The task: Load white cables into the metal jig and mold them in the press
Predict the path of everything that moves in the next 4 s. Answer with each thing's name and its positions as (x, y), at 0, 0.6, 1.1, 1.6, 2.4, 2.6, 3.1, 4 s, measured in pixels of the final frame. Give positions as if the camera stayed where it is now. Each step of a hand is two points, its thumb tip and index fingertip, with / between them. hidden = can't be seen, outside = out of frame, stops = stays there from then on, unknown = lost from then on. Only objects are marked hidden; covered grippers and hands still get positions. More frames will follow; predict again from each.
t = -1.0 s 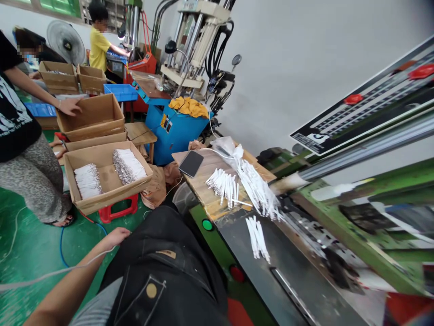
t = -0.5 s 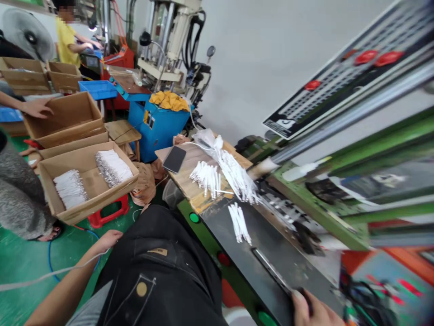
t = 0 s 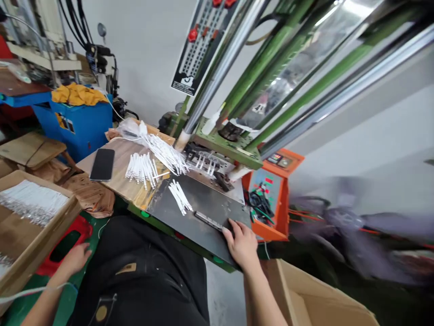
slotted metal jig bar: (205, 157) (205, 157) (206, 159) (212, 162) (220, 197) (232, 203) (226, 205) (226, 206)
left hand: (98, 248)/(96, 247) (169, 180)/(167, 174) (205, 149)/(211, 147) unknown
right hand: (227, 230)/(231, 223) (230, 231)/(233, 221) (230, 154)/(227, 151) (234, 161)/(231, 159) unknown

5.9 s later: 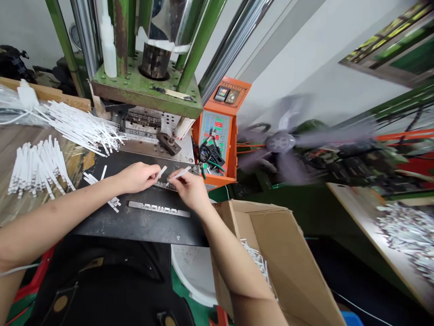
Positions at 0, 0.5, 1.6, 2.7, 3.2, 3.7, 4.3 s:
slotted metal jig bar: (165, 186) (160, 187) (167, 188) (142, 127) (142, 126) (139, 123) (139, 123)
small bunch of white cables: hidden hidden (169, 189) (143, 135) (141, 134) (140, 131) (140, 131)
left hand: (155, 181)/(155, 182) (104, 195)/(102, 183) (147, 179)/(152, 178) unknown
right hand: (170, 179)/(169, 181) (178, 187)/(174, 188) (178, 192)/(176, 185) (161, 120)/(156, 113) (156, 131)/(145, 120) (181, 240)/(184, 217) (184, 240)/(186, 220)

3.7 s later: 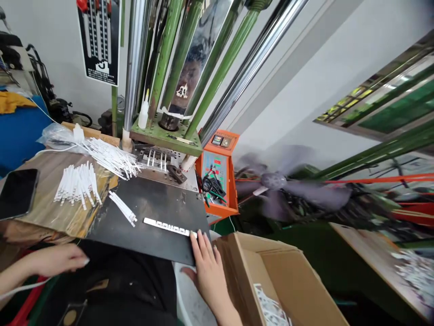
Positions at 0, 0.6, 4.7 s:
left hand: (91, 256)/(80, 264) (95, 244)/(89, 257) unknown
right hand: (192, 263)/(195, 236) (194, 263)/(197, 239) (73, 247)/(66, 243)

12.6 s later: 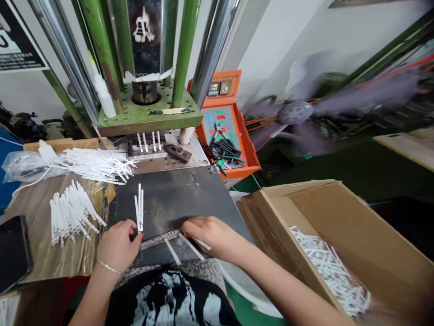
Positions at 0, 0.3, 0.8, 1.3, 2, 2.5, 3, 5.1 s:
slotted metal jig bar: (163, 238) (164, 237) (166, 239) (171, 235) (166, 236) stops
slotted metal jig bar: (149, 137) (149, 137) (149, 137) (149, 137) (149, 137) (152, 141) (155, 144) (171, 203)
short white cable: (191, 246) (191, 248) (191, 249) (191, 249) (177, 247) stops
short white cable: (136, 212) (136, 216) (129, 221) (154, 262) (152, 251) stops
left hand: (137, 234)/(135, 234) (130, 237)/(133, 230) (130, 235)/(133, 234) (152, 245)/(158, 244) (144, 198)/(145, 180) (151, 141)/(149, 141) (141, 149)/(142, 151) (114, 231)/(119, 226)
right hand: (192, 237)/(188, 241) (188, 232)/(190, 238) (189, 232)/(190, 237) (189, 231)/(190, 237) (186, 199)/(178, 196) (153, 132)/(148, 124) (159, 135)/(156, 133) (152, 118)/(149, 119)

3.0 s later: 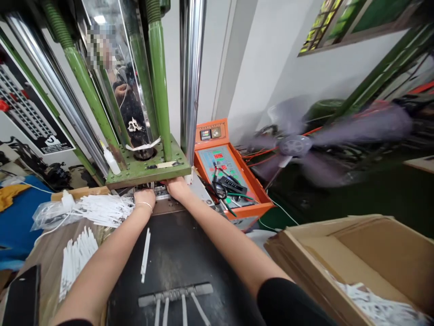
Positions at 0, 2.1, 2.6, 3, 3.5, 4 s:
slotted metal jig bar: (160, 190) (166, 259) stops
left hand: (149, 193)/(150, 193) (123, 283)/(128, 277) (123, 284)/(128, 276) unknown
right hand: (164, 179)/(162, 176) (158, 164)/(155, 165) (156, 163)/(155, 163) (160, 180)/(163, 184) (289, 292)/(285, 288) (181, 253)/(173, 251)

